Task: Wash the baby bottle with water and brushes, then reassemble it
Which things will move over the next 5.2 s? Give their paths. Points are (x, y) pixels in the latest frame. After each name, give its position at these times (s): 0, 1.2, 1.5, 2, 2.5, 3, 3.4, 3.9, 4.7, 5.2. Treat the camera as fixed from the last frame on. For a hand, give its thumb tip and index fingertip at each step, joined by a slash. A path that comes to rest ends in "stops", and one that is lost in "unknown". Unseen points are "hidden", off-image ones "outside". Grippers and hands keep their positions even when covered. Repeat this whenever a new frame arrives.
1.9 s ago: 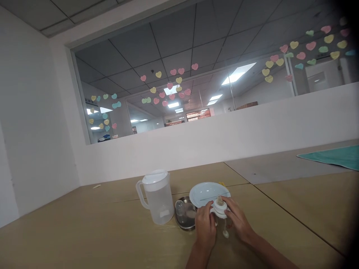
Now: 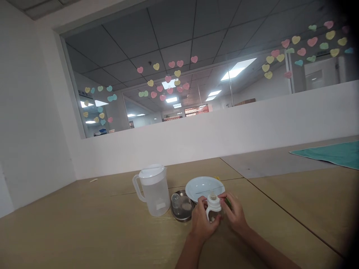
clear bottle cap: (176, 200) (176, 200) (176, 200) (184, 198) (192, 196) (202, 194) (208, 197) stops
left hand: (218, 217)/(208, 200) (217, 219)/(211, 197) (215, 219)/(209, 195) (183, 198)/(183, 192) (179, 203)/(178, 193) (204, 205)/(202, 197) (213, 217)/(206, 196) (214, 218)/(208, 198) (210, 213)/(204, 194) (214, 215)/(199, 191)
right hand: (222, 200)/(220, 200) (220, 204)/(213, 193) (216, 205)/(215, 193) (210, 205)/(214, 196) (209, 205)/(212, 195) (209, 208)/(211, 191) (209, 207)/(210, 195) (210, 207)/(210, 192) (208, 201)/(211, 194) (210, 202)/(211, 188)

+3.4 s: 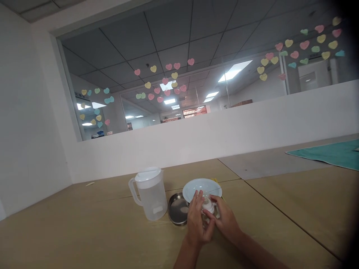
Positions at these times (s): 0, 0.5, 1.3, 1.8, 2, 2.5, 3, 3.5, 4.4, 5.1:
clear bottle cap: (206, 200) (207, 200) (208, 199) (208, 199) (208, 199) (210, 200) (209, 201) (218, 188) (202, 193) (202, 193)
left hand: (212, 219)/(204, 198) (212, 221)/(206, 200) (209, 215)/(202, 196) (213, 217)/(197, 193) (218, 222)/(200, 195) (217, 223)/(203, 196) (210, 222)/(204, 198) (214, 221)/(201, 194) (213, 220)/(203, 194) (214, 219)/(197, 191)
right hand: (207, 209)/(209, 196) (208, 209)/(209, 194) (206, 203)/(209, 196) (209, 204)/(210, 190) (208, 203)/(207, 195) (210, 201)/(211, 203) (207, 205)/(210, 192) (217, 197)/(222, 184) (213, 198)/(209, 194) (215, 197)/(209, 190)

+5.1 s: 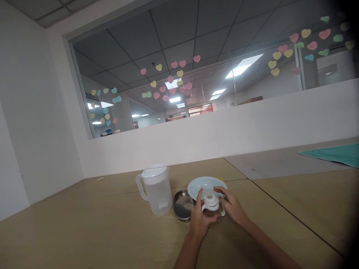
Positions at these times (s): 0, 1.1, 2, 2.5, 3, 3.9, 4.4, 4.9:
white bottle collar with nipple: (210, 199) (225, 187) (215, 194) (236, 182) (237, 185) (229, 186) (226, 188) hidden
left hand: (218, 217)/(202, 189) (219, 219)/(204, 191) (218, 218)/(204, 191) (219, 218)/(204, 192) (219, 217)/(205, 192) (217, 218)/(209, 197) stops
right hand: (220, 196)/(214, 189) (219, 189)/(222, 182) (214, 198)/(211, 185) (229, 185)/(233, 177) (228, 186)/(236, 182) (222, 186)/(229, 182) (220, 189)/(225, 185) unknown

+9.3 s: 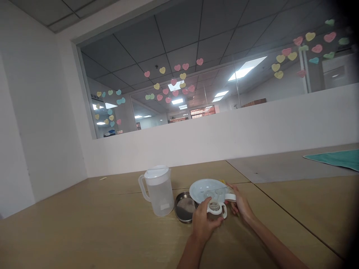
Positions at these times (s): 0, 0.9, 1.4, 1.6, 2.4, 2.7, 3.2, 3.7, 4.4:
right hand: (233, 186)/(224, 186) (228, 186)/(223, 187) (230, 186)/(220, 194) (228, 186)/(222, 197) (233, 184)/(224, 191) (238, 186)/(227, 196) (234, 188)/(224, 189) (230, 187)/(230, 192) (230, 188)/(228, 190)

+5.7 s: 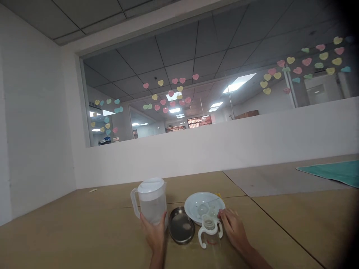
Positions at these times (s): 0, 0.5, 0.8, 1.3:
translucent pitcher with white lid: (153, 204) (176, 201) (178, 201) (179, 201)
left hand: (161, 211)/(140, 211) (175, 214)/(162, 202) (177, 215)/(165, 201) (179, 218)/(161, 204)
right hand: (220, 211)/(219, 220) (216, 215)/(220, 227) (216, 216)/(221, 229) (217, 218)/(222, 229)

